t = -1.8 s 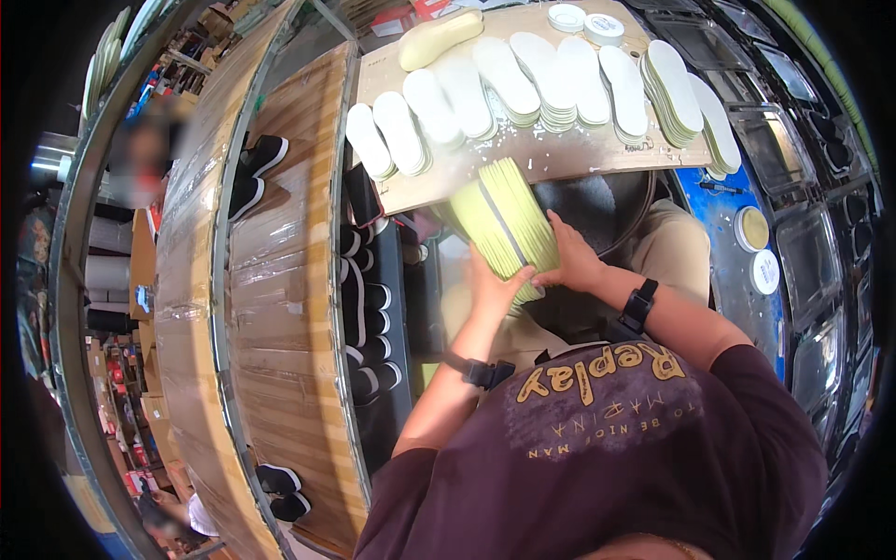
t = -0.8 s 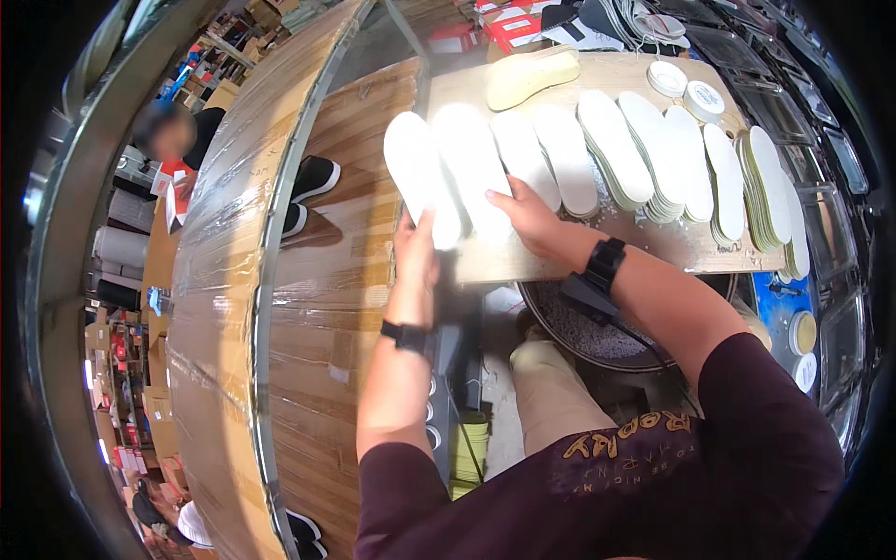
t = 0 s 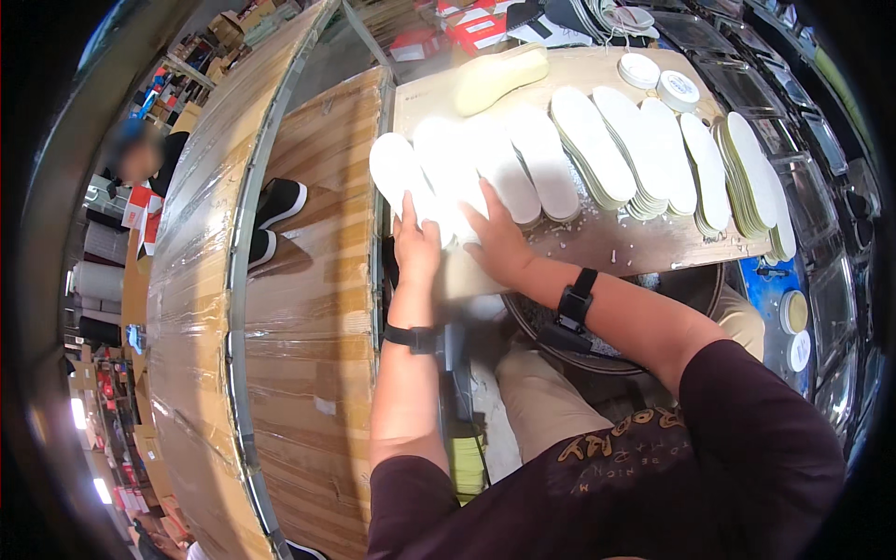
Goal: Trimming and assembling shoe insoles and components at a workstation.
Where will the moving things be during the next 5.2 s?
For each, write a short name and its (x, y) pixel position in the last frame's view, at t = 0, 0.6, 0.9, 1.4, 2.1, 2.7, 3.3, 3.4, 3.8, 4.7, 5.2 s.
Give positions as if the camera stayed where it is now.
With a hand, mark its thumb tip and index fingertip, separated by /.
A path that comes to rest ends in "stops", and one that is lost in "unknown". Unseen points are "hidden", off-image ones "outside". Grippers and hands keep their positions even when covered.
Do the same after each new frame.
stack of white and green insoles: hidden hidden hidden hidden hidden (815, 485) (640, 336) (637, 334) (630, 331) (639, 379) (666, 366)
stack of white and green insoles: hidden hidden hidden hidden hidden (829, 434) (665, 343) (665, 338) (654, 345) (650, 407) (679, 400)
left hand: (427, 222)/(403, 192) (492, 274)/(474, 250) (592, 341)/(585, 341) (583, 343)/(569, 349) (584, 346)/(570, 350) (705, 464)/(761, 344) (611, 385)/(584, 325) (611, 383)/(579, 326) (600, 390)/(566, 333) (586, 436)/(577, 367) (605, 427)/(606, 351)
right hand: (469, 246)/(461, 201) (626, 273)/(616, 255) (821, 281)/(819, 264) unknown

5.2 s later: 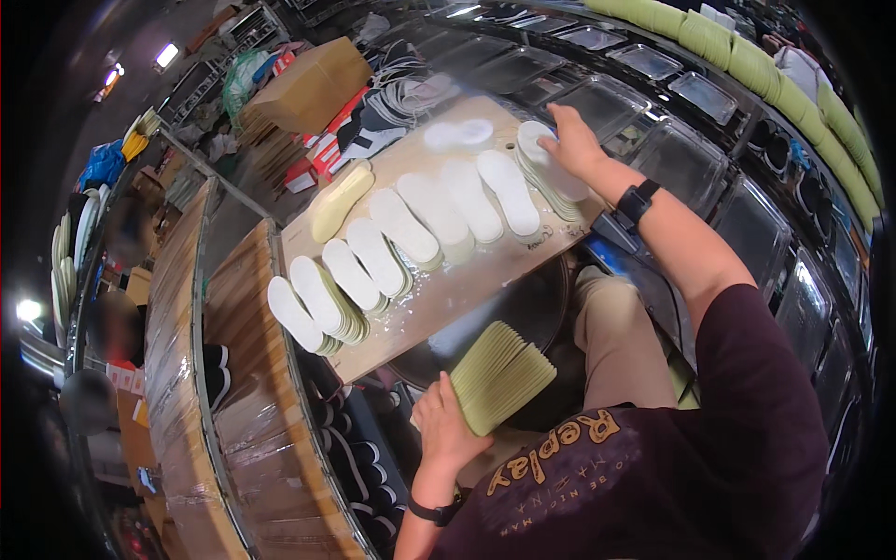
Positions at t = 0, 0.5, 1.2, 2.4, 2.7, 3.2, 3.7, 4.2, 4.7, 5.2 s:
stack of white and green insoles: (484, 367) (480, 366) (441, 363) (340, 267) (340, 267) (336, 273) (345, 275) stops
stack of white and green insoles: (515, 388) (501, 344) (469, 336) (370, 248) (365, 245) (361, 250) (369, 253) stops
left hand: (487, 433)/(442, 375) (453, 388)/(431, 345) (498, 400)/(446, 372) (352, 291)/(356, 282) (354, 288)/(361, 286) (356, 300)/(350, 296) (412, 339)/(399, 330) (492, 399)/(488, 377) (478, 395)/(475, 379) (480, 395)/(475, 376)
right hand: (542, 156)/(546, 143) (520, 374)/(497, 326) (499, 390)/(498, 326) (381, 267)/(381, 250) (381, 263)/(384, 254) (379, 270)/(384, 248) (467, 274)/(461, 257) (763, 291)/(766, 279) (777, 370)/(780, 376) (717, 382)/(720, 384)

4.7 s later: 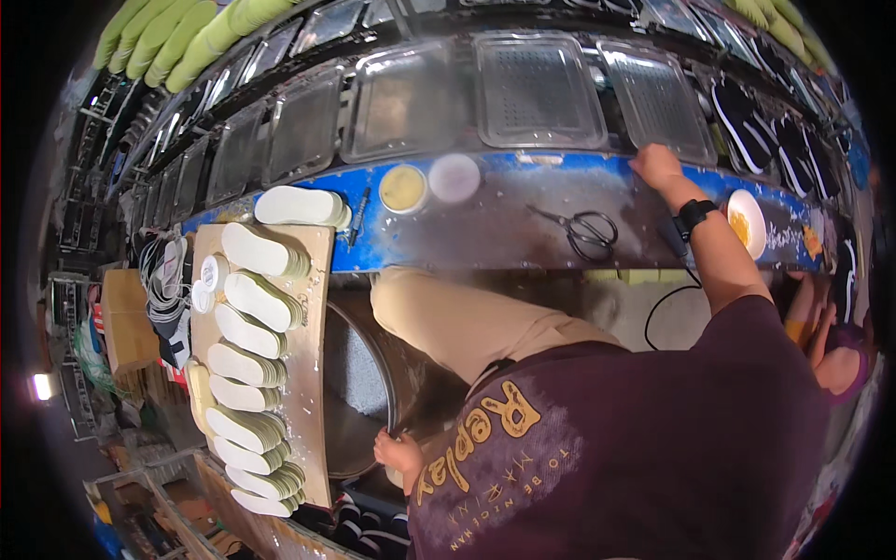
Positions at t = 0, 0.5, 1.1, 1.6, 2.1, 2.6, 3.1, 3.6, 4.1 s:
stack of white and green insoles: hidden hidden hidden hidden hidden hidden hidden (636, 339) (670, 299)
stack of white and green insoles: hidden hidden hidden hidden hidden hidden hidden (647, 331) (701, 298)
left hand: (401, 436)/(386, 429) (403, 435)/(384, 427) (407, 432)/(388, 424) (394, 431)/(376, 424) (548, 307)/(567, 281) (612, 288)/(613, 268) (611, 284)/(616, 265) (616, 287)/(620, 264) (567, 273)/(572, 256)
right hand: (633, 163)/(642, 163) (569, 246)/(576, 242) (565, 241)/(570, 239) (618, 319)/(619, 315) (632, 299)/(643, 287) (597, 333)/(603, 324) (581, 376)/(580, 372) (643, 328)/(637, 328) (725, 298)/(689, 284)

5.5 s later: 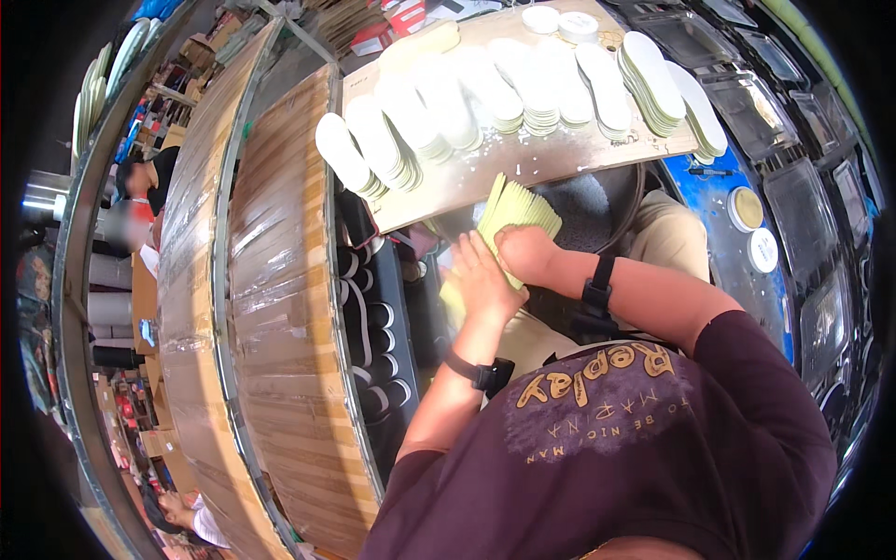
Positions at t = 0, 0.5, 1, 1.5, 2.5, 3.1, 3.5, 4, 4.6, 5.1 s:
stack of white and green insoles: (501, 217) (537, 267) (561, 245) (582, 247) (526, 238) (514, 226) (522, 236) (463, 119) (567, 67) (566, 67)
stack of white and green insoles: (535, 218) (555, 303) (567, 280) (576, 284) (555, 224) (549, 210) (563, 213) (641, 131) (607, 72) (605, 71)
left hand: (521, 290)/(470, 233) (509, 344)/(487, 263) (519, 313)/(512, 231) (529, 312)/(539, 230) (503, 249)/(465, 207) (554, 271)/(509, 225) (532, 267)/(519, 244) (466, 178)/(457, 156) (573, 83)/(567, 85) (586, 98)/(551, 85)
right hand: (502, 256)/(507, 249) (626, 197)/(628, 197) (795, 333)/(796, 336) (784, 501)/(780, 508) (577, 278)/(581, 218) (566, 282)/(581, 208) (581, 258)/(572, 232) (657, 185)/(656, 164) (619, 95)/(615, 95) (617, 104)/(630, 93)

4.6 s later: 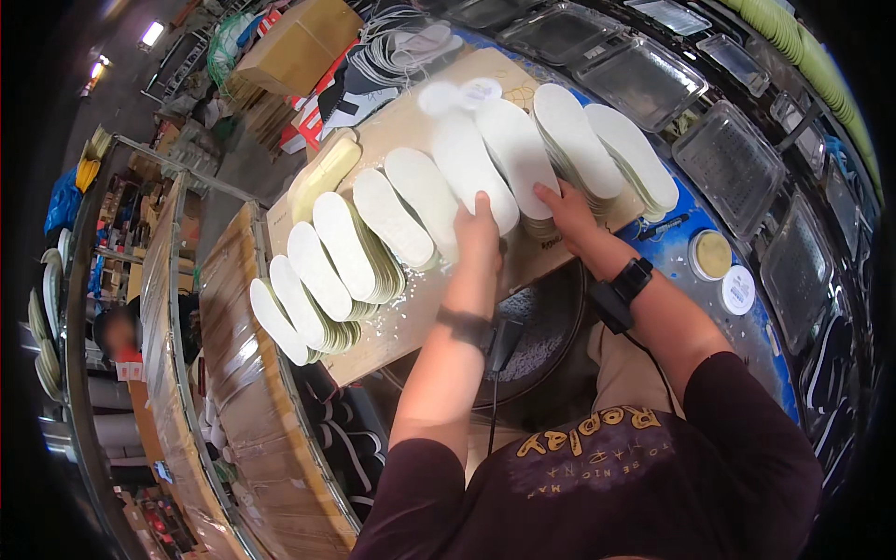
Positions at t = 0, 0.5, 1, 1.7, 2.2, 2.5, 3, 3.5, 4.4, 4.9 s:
black-handled scissors: (745, 404) (745, 404) (745, 404) (745, 404) (745, 404) (744, 401) (744, 396) (743, 391) (579, 433) (558, 422)
pair of black slip-on shoes: hidden hidden hidden (828, 343) (821, 330) (618, 319) (494, 361) (495, 363) (453, 413) (464, 431)
left hand: (481, 192)/(479, 189) (501, 203)/(462, 192) (500, 223)/(453, 203) (534, 383)/(533, 371) (535, 396)/(534, 383) (519, 414)/(521, 404) (465, 399)/(464, 397) (477, 376)/(475, 374) (436, 436)/(430, 423) (449, 454)/(444, 445)
right hand: (538, 186)/(535, 180) (538, 196)/(552, 172) (550, 216)/(560, 186) (810, 373)/(823, 361) (807, 323)/(819, 317) (673, 377)/(687, 362) (587, 397)/(579, 385) (745, 399)/(755, 372) (586, 431)/(603, 394) (561, 430)/(586, 398)

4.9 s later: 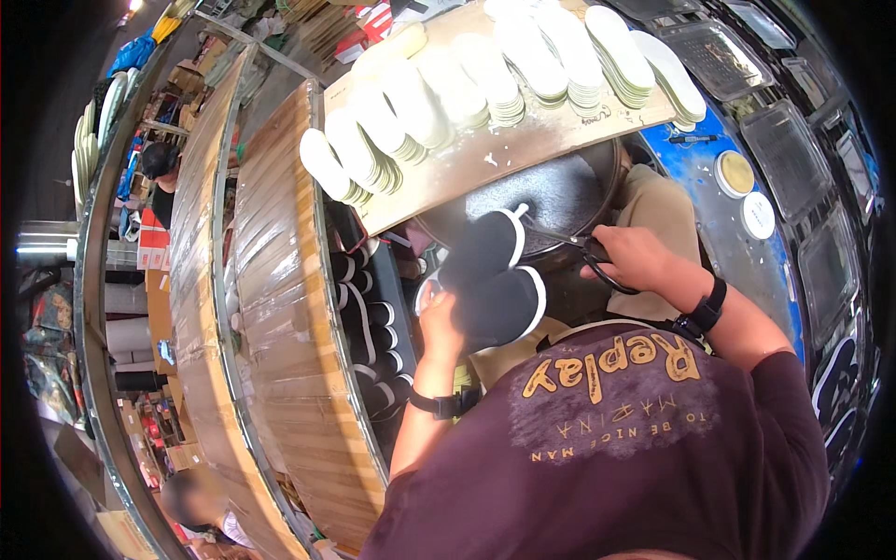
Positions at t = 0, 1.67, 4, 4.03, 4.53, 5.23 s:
black-handled scissors: (585, 249) (587, 257) (579, 255) (577, 255) (595, 213) (591, 211)
pair of black slip-on shoes: (486, 280) (297, 411) (324, 511) stops
pair of black slip-on shoes: (839, 410) (839, 410) (839, 410) (534, 206) (513, 224) (478, 269)
left hand: (465, 306)/(463, 295) (292, 451)/(285, 451) (529, 226)/(521, 234) (535, 219)/(525, 232) (499, 233)/(510, 232) (471, 269)/(487, 271)
right hand: (585, 276)/(610, 253) (582, 275)/(600, 248) (589, 263)/(583, 252) (592, 261)/(586, 249) (586, 233)/(608, 216) (587, 231)/(612, 221)

